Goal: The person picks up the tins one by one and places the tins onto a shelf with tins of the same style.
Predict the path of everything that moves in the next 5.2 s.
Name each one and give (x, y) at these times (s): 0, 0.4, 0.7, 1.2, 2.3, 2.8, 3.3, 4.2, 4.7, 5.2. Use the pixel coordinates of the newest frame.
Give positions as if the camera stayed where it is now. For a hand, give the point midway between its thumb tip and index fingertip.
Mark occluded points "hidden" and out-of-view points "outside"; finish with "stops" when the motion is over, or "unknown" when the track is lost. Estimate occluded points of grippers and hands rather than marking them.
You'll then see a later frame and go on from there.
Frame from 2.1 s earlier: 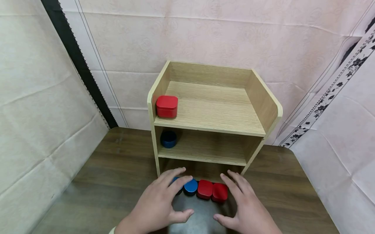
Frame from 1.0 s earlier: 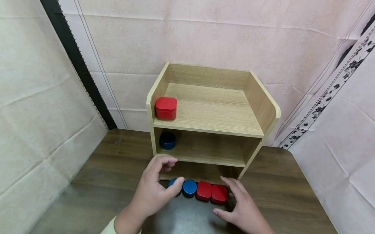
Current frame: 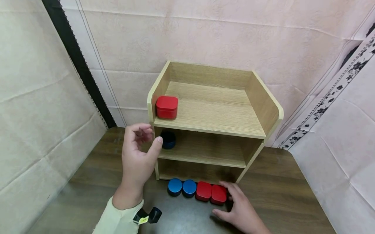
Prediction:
red square tin: (219, 194) (219, 194) (219, 194) (219, 194) (221, 194) (220, 194) (222, 184) (223, 166) (221, 159) (220, 156)
right hand: (214, 196) (214, 196) (216, 195) (216, 194) (219, 193) (218, 192) (220, 183) (220, 166) (220, 160) (218, 156)

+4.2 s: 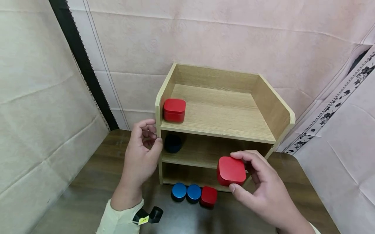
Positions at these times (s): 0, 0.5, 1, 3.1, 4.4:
red square tin: (231, 171) (231, 165) (229, 161) (223, 148) (223, 133)
right hand: (229, 172) (229, 165) (227, 161) (222, 146) (222, 130)

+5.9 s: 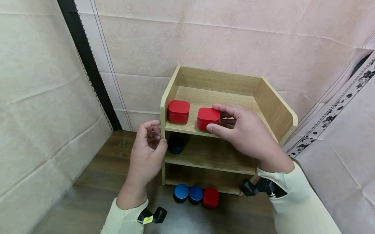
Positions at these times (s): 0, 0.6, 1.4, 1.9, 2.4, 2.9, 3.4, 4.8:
right hand: (209, 117) (203, 114) (205, 110) (212, 107) (220, 112) (232, 133) (237, 149) (220, 188)

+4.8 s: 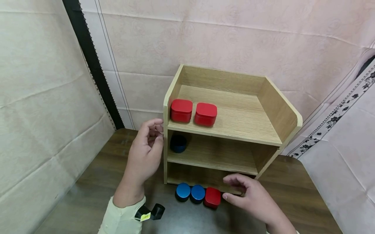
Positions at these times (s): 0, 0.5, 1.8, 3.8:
right hand: (222, 188) (218, 191) (211, 198) (210, 200)

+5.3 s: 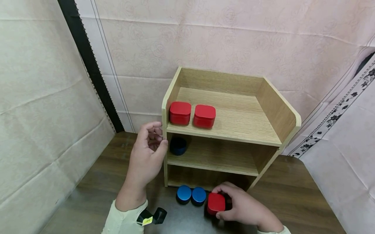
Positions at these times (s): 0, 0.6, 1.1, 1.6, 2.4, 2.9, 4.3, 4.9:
red square tin: (216, 203) (218, 200) (222, 195) (226, 192) (232, 180) (236, 169) (242, 129) (237, 122)
right hand: (213, 206) (214, 202) (218, 197) (222, 193) (228, 182) (233, 171) (237, 128) (233, 118)

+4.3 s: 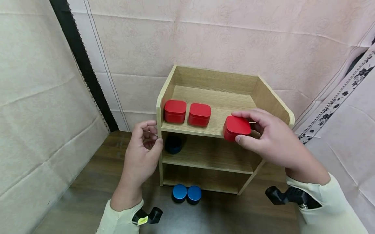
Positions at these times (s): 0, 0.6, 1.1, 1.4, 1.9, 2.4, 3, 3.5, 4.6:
red square tin: (237, 128) (232, 121) (228, 117) stops
right hand: (232, 126) (228, 117) (224, 114) (224, 114) (223, 114) (224, 111) (228, 112) (233, 123) (228, 161)

